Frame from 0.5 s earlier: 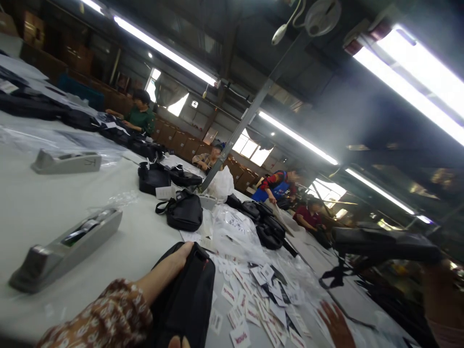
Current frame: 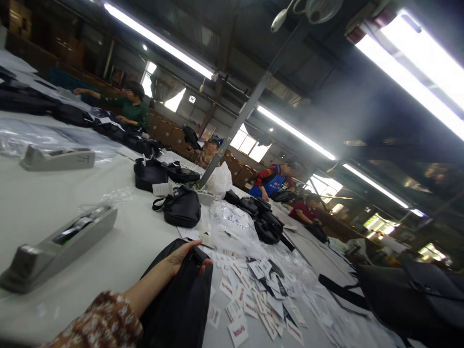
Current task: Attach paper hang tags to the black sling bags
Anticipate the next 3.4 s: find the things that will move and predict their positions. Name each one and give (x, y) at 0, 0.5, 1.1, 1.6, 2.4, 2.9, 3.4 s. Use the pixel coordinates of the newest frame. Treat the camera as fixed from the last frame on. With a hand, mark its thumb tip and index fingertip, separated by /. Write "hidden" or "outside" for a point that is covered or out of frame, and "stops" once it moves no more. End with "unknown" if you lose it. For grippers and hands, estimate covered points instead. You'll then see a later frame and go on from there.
black sling bag: (178, 300) (174, 295) (166, 299) (161, 311) (162, 299) (161, 292) (160, 286)
left hand: (202, 240)/(207, 256) (198, 251)/(198, 257) (196, 251)/(196, 259) (178, 269)/(174, 279) (157, 278)/(153, 293) unknown

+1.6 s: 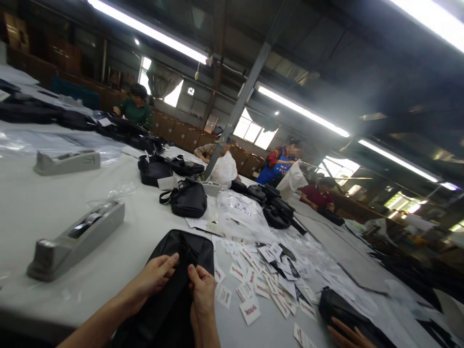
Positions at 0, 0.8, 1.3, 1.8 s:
black sling bag: (170, 293) (172, 283) (171, 277) (170, 272)
left hand: (183, 254)/(181, 264) (166, 264)/(164, 278) unknown
right hand: (189, 264)/(187, 274) (203, 269)/(202, 263) (218, 243)/(220, 246) (234, 241)/(231, 248)

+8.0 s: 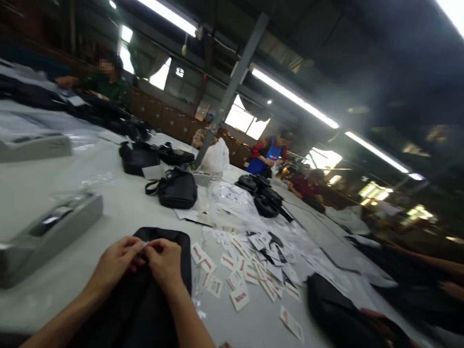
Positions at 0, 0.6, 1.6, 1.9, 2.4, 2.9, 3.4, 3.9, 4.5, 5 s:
black sling bag: (141, 295) (141, 295) (137, 310) (118, 317) (122, 304) (131, 293) (132, 283) stops
white serrated paper strip: (143, 246) (133, 240) (124, 260) stops
thin tag fastener string: hidden hidden hidden hidden (195, 295) (171, 246) (153, 237) (140, 239) (150, 249) hidden
left hand: (141, 241)/(139, 245) (138, 231)/(136, 236) (129, 310)/(117, 311) (125, 295)/(122, 282) (127, 288)/(122, 278) (136, 235)/(140, 231) (145, 229)/(149, 231) (138, 223)/(140, 229) (148, 228)/(145, 237) (144, 242)/(143, 249)
right hand: (146, 247)/(143, 245) (149, 249)/(144, 250) (170, 310)/(189, 294) (179, 295)/(181, 282) (203, 278)/(198, 281) (180, 253)/(174, 256) (164, 236)/(160, 242) (165, 267)/(158, 252) (160, 254)/(165, 243) (161, 255)/(158, 250)

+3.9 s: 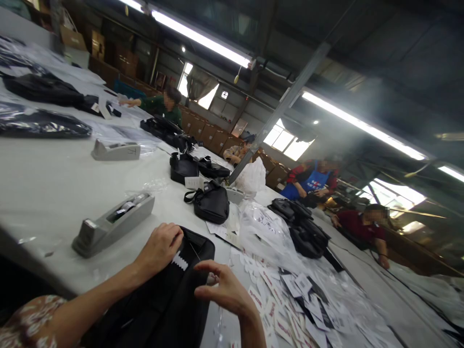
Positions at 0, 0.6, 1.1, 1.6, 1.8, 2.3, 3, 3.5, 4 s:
small white barcode hang tag: hidden (186, 285) (185, 279) (169, 266) (166, 269) (181, 266) (183, 266) (180, 269) (182, 273)
thin tag fastener string: (181, 249) (190, 264) hidden hidden hidden (188, 249) (188, 250) hidden hidden
left hand: (182, 234)/(183, 239) (191, 242)/(186, 249) (186, 254)/(183, 261) (189, 229)/(185, 235) (187, 231)/(185, 230) (191, 242)/(188, 246) (189, 246)/(187, 252) (189, 246)/(187, 252) (188, 251)/(182, 259)
right hand: (201, 289)/(196, 269) (198, 273)/(204, 262) (198, 274)/(195, 267) (182, 268)/(169, 265) (180, 258)/(173, 260) (195, 247)/(194, 249) (192, 249)/(189, 252) (190, 248)/(188, 246) (191, 256)/(185, 257)

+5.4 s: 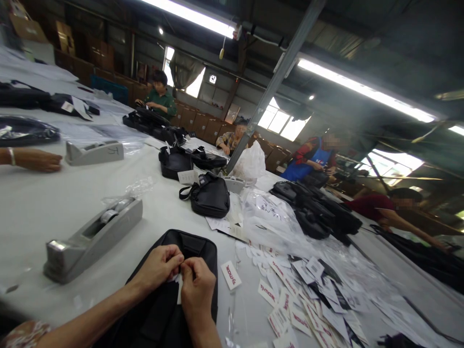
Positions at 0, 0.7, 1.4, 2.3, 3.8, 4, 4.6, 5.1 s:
small white barcode hang tag: (179, 288) (182, 289) (185, 292) (194, 294) outside outside outside hidden
thin tag fastener string: hidden hidden hidden (187, 268) outside outside outside outside
left hand: (187, 255)/(179, 264) (184, 258)/(180, 265) (186, 261)/(184, 266) (179, 250)/(183, 254) (178, 322)/(186, 300) outside outside outside
right hand: (188, 262)/(182, 269) (185, 264)/(181, 265) (191, 261)/(185, 263) (205, 262)/(198, 278) (286, 330)/(278, 313) outside/(280, 331) outside outside

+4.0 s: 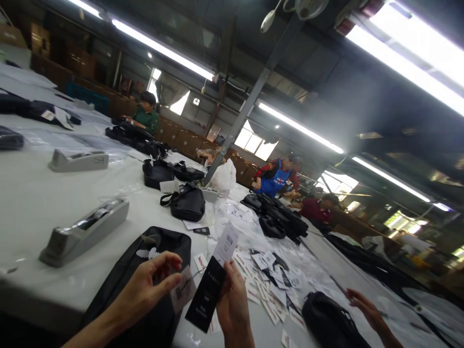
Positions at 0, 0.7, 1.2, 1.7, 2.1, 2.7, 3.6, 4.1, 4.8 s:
black sling bag: (141, 287) (141, 287) (141, 287) (141, 287) (141, 287) (141, 287) (148, 283) (153, 281) (153, 278)
small white barcode hang tag: (183, 290) (187, 329) outside outside outside outside (163, 304) hidden hidden
long black and white hang tag: (213, 277) (211, 319) (202, 335) (205, 338) outside outside (175, 295) (191, 240) (190, 226)
thin tag fastener string: (198, 274) (201, 314) (200, 346) hidden hidden hidden hidden hidden hidden
left hand: (180, 275)/(180, 266) (181, 337)/(190, 318) outside (175, 319)/(166, 332) (189, 321)/(177, 330) (180, 325)/(171, 336) (164, 234)/(164, 233) (167, 223)/(165, 230) (167, 223)/(170, 228)
right hand: (225, 260)/(222, 256) (212, 304)/(208, 291) (202, 330)/(189, 310) (215, 324)/(208, 312) (205, 343)/(203, 315) outside/(193, 302) (190, 281)/(184, 286) (173, 241)/(171, 245) (174, 227)/(170, 234)

